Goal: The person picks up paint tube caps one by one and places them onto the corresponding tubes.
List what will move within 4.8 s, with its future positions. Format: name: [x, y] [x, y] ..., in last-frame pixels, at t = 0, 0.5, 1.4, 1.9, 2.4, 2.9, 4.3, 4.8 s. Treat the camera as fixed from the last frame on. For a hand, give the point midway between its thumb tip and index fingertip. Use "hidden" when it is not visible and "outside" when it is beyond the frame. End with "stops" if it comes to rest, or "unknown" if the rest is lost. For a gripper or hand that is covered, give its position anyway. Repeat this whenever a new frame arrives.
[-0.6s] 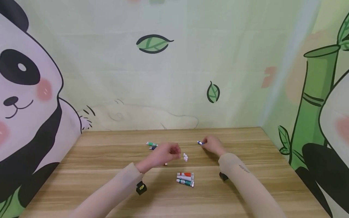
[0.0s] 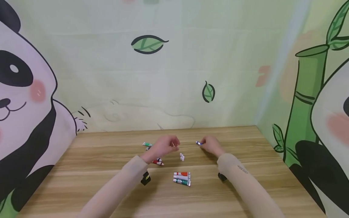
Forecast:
blue paint tube: [201, 144] [200, 144] [200, 144] [200, 144] [201, 144] [205, 127] [202, 114] [195, 120]
small white cap: hidden hidden hidden hidden hidden [169, 136] [155, 115] [164, 118]
left hand: [177, 144] [179, 147] [180, 152] [180, 151] [178, 150] [168, 134] [156, 116] [164, 119]
right hand: [197, 143] [197, 143] [197, 143] [197, 143] [198, 142] [201, 128] [197, 116] [190, 122]

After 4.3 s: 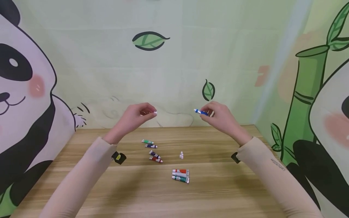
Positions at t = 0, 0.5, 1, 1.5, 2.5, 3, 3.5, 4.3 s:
blue paint tube: [202, 113] [195, 118] [189, 122] [184, 125] [184, 127] stops
small white cap: [155, 113] [164, 116] [171, 120] [173, 124] [174, 127] stops
left hand: [156, 113] [164, 117] [170, 121] [172, 124] [173, 127] [173, 128] stops
right hand: [197, 114] [190, 120] [185, 123] [181, 126] [180, 128] [180, 128] [181, 126] [181, 125]

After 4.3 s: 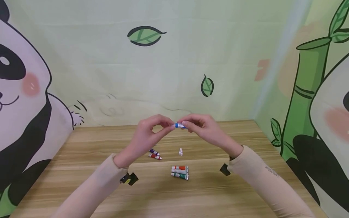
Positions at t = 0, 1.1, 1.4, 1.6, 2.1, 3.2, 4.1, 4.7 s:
small white cap: [173, 125] [174, 124] [173, 123] [172, 123] [168, 121] [167, 120] stops
left hand: [173, 126] [173, 126] [173, 125] [172, 123] [169, 122] stops

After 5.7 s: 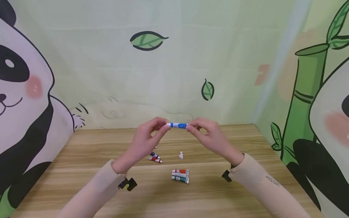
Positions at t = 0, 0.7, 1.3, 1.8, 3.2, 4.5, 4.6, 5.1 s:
blue paint tube: [179, 126] [180, 128] [179, 128] [180, 129] [182, 169] [181, 183] stops
small white cap: [168, 125] [169, 128] [168, 127] [169, 129] [175, 167] [173, 182] stops
left hand: [169, 125] [169, 130] [168, 129] [169, 129] [173, 163] [172, 176] stops
right hand: [184, 129] [184, 130] [183, 130] [184, 131] [187, 165] [186, 179] stops

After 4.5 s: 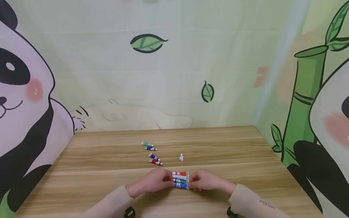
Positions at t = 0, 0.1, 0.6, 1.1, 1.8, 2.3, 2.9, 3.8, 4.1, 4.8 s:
left hand: [172, 178] [172, 179] [171, 178] [171, 178] [172, 177] [171, 178] [157, 168] [152, 158] [155, 158] [156, 160]
right hand: [186, 181] [186, 181] [186, 181] [186, 182] [186, 180] [186, 180] [194, 172] [194, 157] [188, 155] [179, 155]

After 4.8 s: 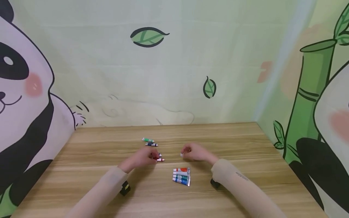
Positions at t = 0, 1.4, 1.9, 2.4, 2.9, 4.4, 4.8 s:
crimson red paint tube: [159, 160] [158, 160] [156, 159] [151, 153] [146, 143] [155, 114] [158, 111]
left hand: [157, 156] [156, 158] [155, 156] [153, 151] [149, 142] [156, 115] [159, 112]
right hand: [180, 152] [186, 153] [191, 153] [194, 151] [196, 141] [201, 111] [197, 110]

